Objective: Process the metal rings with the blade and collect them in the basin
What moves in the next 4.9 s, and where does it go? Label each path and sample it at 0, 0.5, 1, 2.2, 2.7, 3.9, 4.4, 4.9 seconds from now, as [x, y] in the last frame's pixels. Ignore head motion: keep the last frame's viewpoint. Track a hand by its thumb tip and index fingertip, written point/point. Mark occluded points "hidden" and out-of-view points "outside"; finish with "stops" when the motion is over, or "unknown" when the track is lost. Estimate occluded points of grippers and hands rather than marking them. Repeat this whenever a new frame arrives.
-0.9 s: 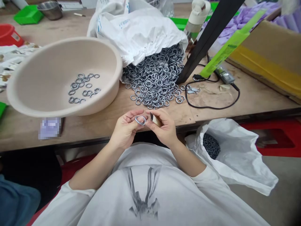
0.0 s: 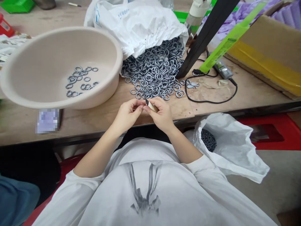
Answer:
small blade with white handle: [150, 105] [157, 107] [157, 117] [165, 108] [160, 107] [154, 110] [153, 114] [144, 122]
metal ring: [142, 108] [143, 110] [145, 116] [146, 126] hidden hidden hidden hidden
left hand: [143, 106]/[146, 105] [141, 110]/[141, 111] [143, 114]/[145, 121] [146, 119]/[144, 129] [147, 113]/[145, 113] [147, 127]/[144, 137] [143, 111]/[143, 117] [143, 112]/[139, 122]
right hand: [143, 107]/[142, 103] [150, 109]/[149, 106] [145, 123]/[144, 112] [153, 109]/[157, 114] [150, 109]/[154, 110] [147, 113]/[147, 114] [143, 113]/[145, 116] [139, 125]/[148, 129]

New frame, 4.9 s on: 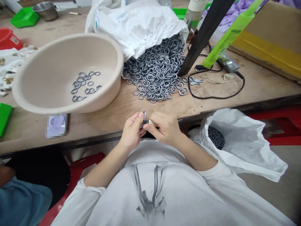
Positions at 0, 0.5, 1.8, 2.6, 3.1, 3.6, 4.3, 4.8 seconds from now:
small blade with white handle: [148, 122] [143, 98] [149, 106] [129, 107] [132, 106] [134, 110] [139, 107] [138, 117]
metal ring: [144, 116] [137, 116] hidden hidden hidden hidden hidden hidden
metal ring: hidden hidden hidden hidden [126, 115] [131, 119] hidden hidden
metal ring: hidden hidden hidden hidden hidden hidden [129, 111] [132, 116]
bunch of metal rings: hidden [134, 124] [137, 133] [123, 122] [124, 125] [126, 130] [131, 122] [130, 128]
left hand: [146, 111]/[143, 122] [139, 113]/[139, 114] [146, 116]/[141, 126] [125, 108]/[124, 115] [128, 110]/[128, 120] [134, 115]/[131, 126] [129, 106]/[132, 113] [134, 112]/[133, 123]
right hand: [143, 126]/[153, 129] [143, 100]/[143, 97] [148, 108]/[154, 118] [120, 111]/[123, 107] [122, 108]/[128, 113] [130, 109]/[142, 118] [130, 109]/[133, 113] [134, 119]/[145, 125]

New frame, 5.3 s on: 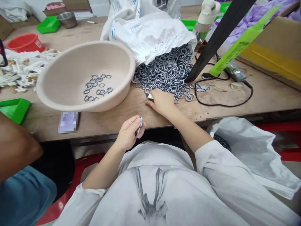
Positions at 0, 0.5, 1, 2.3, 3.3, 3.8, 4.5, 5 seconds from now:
small blade with white handle: [149, 96] [155, 109] [150, 113] [156, 101] [153, 99] [149, 99] [148, 118] [149, 106]
metal ring: hidden hidden hidden [145, 102] [144, 126] hidden hidden hidden
metal ring: hidden hidden hidden hidden hidden [142, 106] [144, 115] [147, 126]
bunch of metal rings: [138, 131] [140, 123] [142, 126] [136, 121] [140, 134] [132, 120] [139, 126] [140, 134]
left hand: [143, 118]/[143, 128] [141, 107]/[144, 113] [144, 111]/[145, 119] [135, 106]/[141, 114] [145, 118]/[142, 130] [137, 109]/[135, 111] [145, 115]/[143, 123] [145, 122]/[142, 134]
right hand: [146, 100]/[150, 96] [144, 109]/[147, 114] [145, 116]/[144, 115] [144, 103]/[148, 106] [147, 102]/[153, 109] [139, 100]/[143, 107] [146, 120]/[149, 125] [147, 104]/[153, 116]

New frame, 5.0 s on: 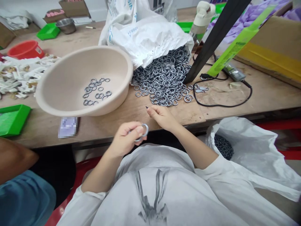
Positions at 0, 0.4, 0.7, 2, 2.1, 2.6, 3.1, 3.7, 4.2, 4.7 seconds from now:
small blade with white handle: [148, 108] [133, 95] [144, 109] [152, 102] [153, 98] [149, 91] [150, 110] [143, 122] [155, 102] [158, 111]
bunch of metal rings: [138, 137] [101, 96] [101, 96] hidden hidden hidden hidden hidden hidden hidden
metal ring: hidden hidden hidden [150, 134] [146, 128] [136, 120] hidden hidden hidden hidden
metal ring: hidden hidden hidden hidden hidden hidden [141, 115] [140, 118] [146, 129] hidden
metal ring: hidden hidden hidden [155, 112] [155, 112] [155, 112] [155, 112] [155, 112] [155, 112] [149, 119]
left hand: [143, 126]/[141, 137] [99, 84]/[96, 87] [136, 118]/[140, 118] [149, 129]/[148, 140] [148, 126]/[150, 132] [140, 114]/[139, 114] [140, 112]/[141, 120] [143, 112]/[140, 124] [145, 121]/[142, 134] [144, 114]/[151, 123]
right hand: [146, 107]/[152, 118] [138, 93]/[137, 94] [146, 108]/[148, 108] [148, 105]/[153, 110] [150, 102]/[152, 98] [149, 94]/[150, 95] [142, 111]/[147, 117] [140, 125]/[149, 128] [151, 106]/[156, 115] [149, 113]/[150, 118]

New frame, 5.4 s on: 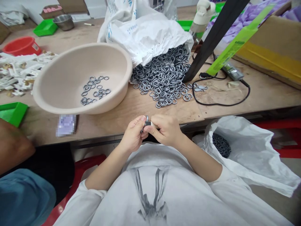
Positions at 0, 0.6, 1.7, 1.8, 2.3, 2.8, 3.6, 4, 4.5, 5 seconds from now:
small blade with white handle: [149, 124] [160, 100] [156, 109] [157, 110] [151, 119] [156, 101] [149, 104] [149, 100] [149, 117] [142, 121]
metal ring: [147, 119] [141, 119] hidden hidden hidden hidden hidden hidden hidden hidden
metal ring: hidden hidden [148, 109] [148, 113] [146, 113] [143, 120] [139, 117] hidden hidden hidden
metal ring: hidden hidden [144, 106] [144, 106] [144, 106] [144, 106] hidden hidden [143, 118] [140, 117]
bunch of metal rings: [142, 131] [136, 125] [144, 123] [143, 124] [143, 125] [140, 130] [136, 127] [134, 122] [140, 131] [138, 127]
left hand: [149, 117]/[143, 127] [142, 115]/[143, 115] [146, 107]/[151, 120] [146, 106]/[151, 122] [150, 112]/[148, 119] [148, 119]/[145, 127] [143, 116]/[141, 116] [137, 109]/[137, 113] [146, 115]/[144, 123] [142, 112]/[139, 122]
right hand: [145, 126]/[155, 130] [158, 103]/[159, 103] [150, 110]/[150, 112] [151, 112]/[150, 114] [146, 123]/[151, 120] [152, 102]/[155, 106] [138, 107]/[142, 110] [143, 105]/[145, 106] [140, 120]/[142, 116] [139, 124]/[145, 127]

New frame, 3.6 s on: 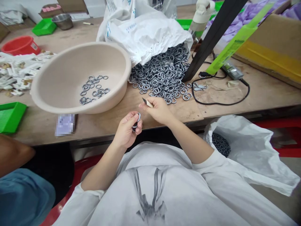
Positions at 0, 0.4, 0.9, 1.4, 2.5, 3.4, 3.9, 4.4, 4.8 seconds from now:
small blade with white handle: [148, 103] [148, 99] [148, 116] [141, 121] [156, 107] [150, 115] [143, 122] [146, 122] [157, 102]
metal ring: [153, 111] [153, 111] [153, 111] [153, 111] hidden [142, 116] [141, 118] [143, 119] [121, 107]
bunch of metal rings: [135, 127] [132, 121] [139, 130] [136, 127] [134, 130] [139, 128] [137, 129] [138, 132] [120, 116]
left hand: [142, 115]/[140, 116] [136, 109]/[136, 112] [145, 114]/[143, 122] [141, 112]/[138, 121] [140, 116]/[138, 124] [144, 113]/[143, 122] [143, 113]/[140, 125] [143, 116]/[141, 126] [117, 102]/[123, 113]
right hand: [137, 107]/[141, 109] [142, 105]/[144, 106] [138, 119]/[141, 115] [138, 124]/[144, 126] [151, 109]/[154, 108] [138, 120]/[141, 115] [140, 125]/[151, 131] [141, 126]/[154, 132] [149, 106]/[154, 105]

